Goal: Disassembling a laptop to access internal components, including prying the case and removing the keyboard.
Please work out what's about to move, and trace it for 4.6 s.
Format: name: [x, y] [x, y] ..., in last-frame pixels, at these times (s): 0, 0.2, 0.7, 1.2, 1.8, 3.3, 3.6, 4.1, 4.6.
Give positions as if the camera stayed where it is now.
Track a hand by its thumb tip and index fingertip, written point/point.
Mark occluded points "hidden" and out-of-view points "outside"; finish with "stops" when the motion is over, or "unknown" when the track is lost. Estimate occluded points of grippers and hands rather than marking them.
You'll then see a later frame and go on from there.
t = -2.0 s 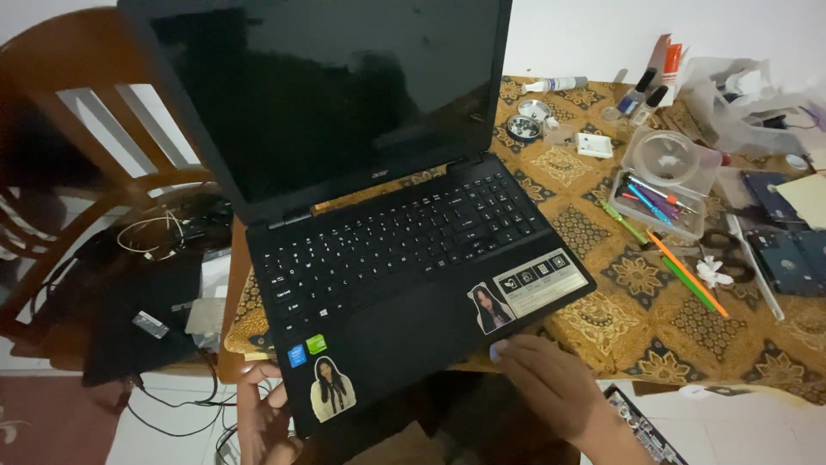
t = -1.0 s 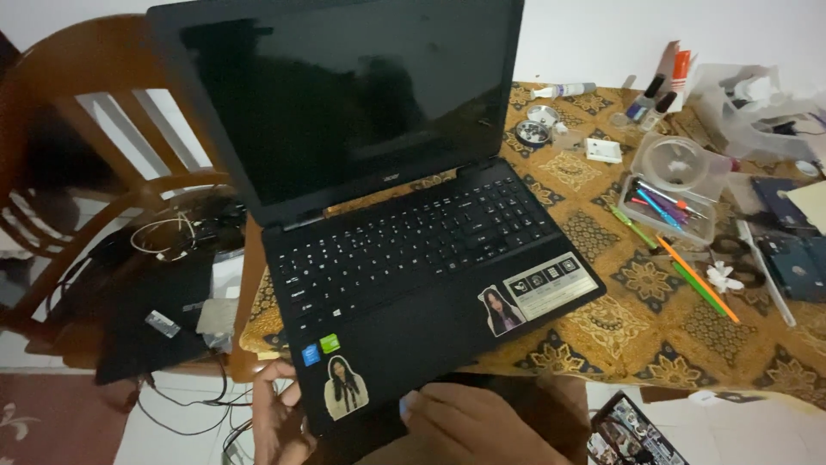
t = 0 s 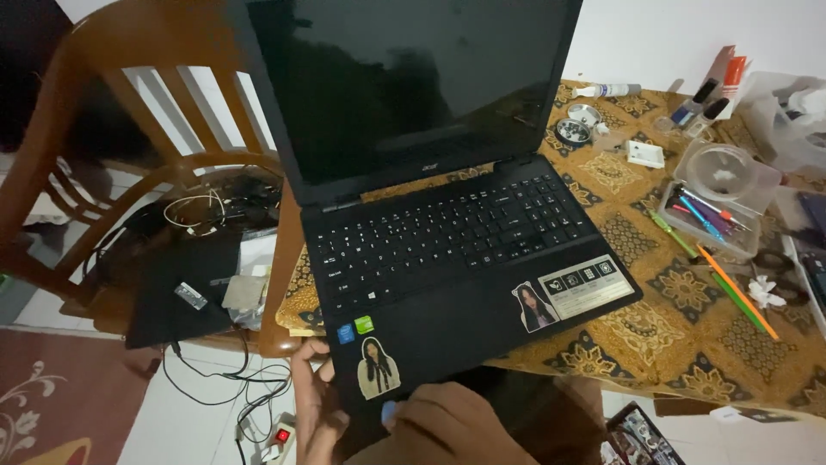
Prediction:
small blue plastic pry pick: [388, 413] [398, 411] [418, 401] [459, 386] [479, 378] [492, 366] [510, 360] [542, 344] [577, 328]
left hand: [348, 413]/[328, 352] [349, 409]/[330, 352] [346, 402]/[325, 353] [340, 414]/[324, 348] [342, 406]/[325, 351] [340, 407]/[321, 345] [336, 388]/[322, 345] [336, 396]/[320, 340] [332, 374]/[321, 344]
right hand: [407, 434]/[394, 412] [399, 448]/[397, 418] [423, 430]/[420, 403] [466, 438]/[457, 388] [479, 375]/[482, 378] [502, 357]/[500, 360] [517, 354]/[518, 353] [546, 342]/[549, 341] [585, 327]/[581, 322]

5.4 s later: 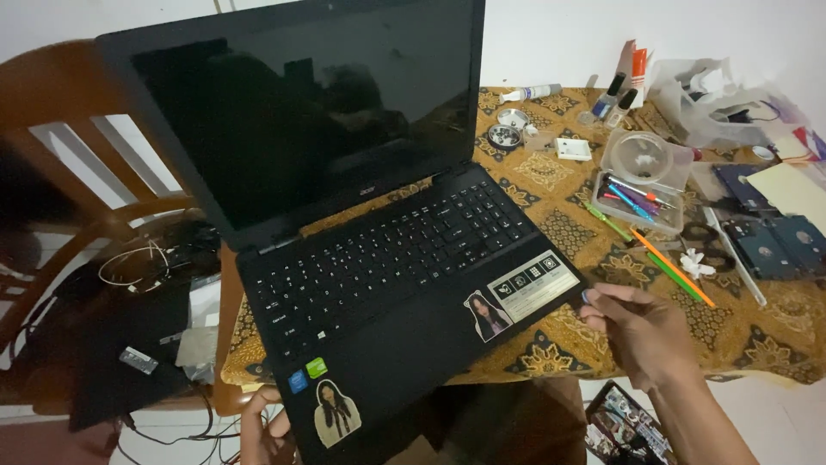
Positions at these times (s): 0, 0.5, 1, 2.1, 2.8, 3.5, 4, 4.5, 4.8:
small blue plastic pry pick: [586, 296] [595, 281] [604, 253] [592, 281] [593, 281] hidden hidden hidden hidden
left hand: [288, 414]/[286, 394] [274, 412]/[282, 395] [391, 326]/[331, 320] [581, 306]/[590, 258] [577, 304]/[578, 266] [596, 292]/[585, 263] [590, 298]/[585, 273] [511, 231]/[448, 181] [488, 223]/[425, 176]
right hand: [593, 298]/[591, 292] [603, 280]/[593, 272] [607, 261]/[599, 247] [592, 282]/[586, 283] [593, 278]/[586, 278] [589, 290]/[584, 286] [598, 292]/[592, 268] [579, 296]/[584, 270] [579, 292]/[589, 270]

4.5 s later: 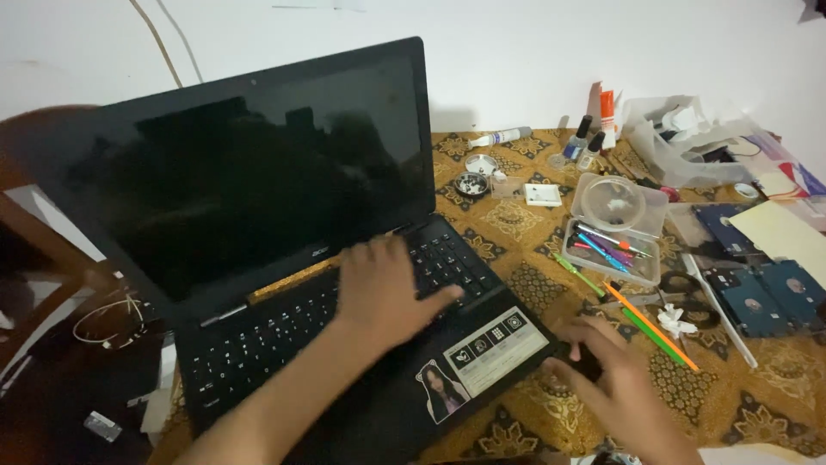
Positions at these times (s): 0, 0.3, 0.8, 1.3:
left hand: [467, 294]/[403, 239] [444, 286]/[382, 234] [431, 269]/[385, 235] [428, 240]/[387, 239]
right hand: [548, 364]/[552, 333] [549, 358]/[559, 332] [546, 374]/[553, 364] [539, 365]/[556, 370]

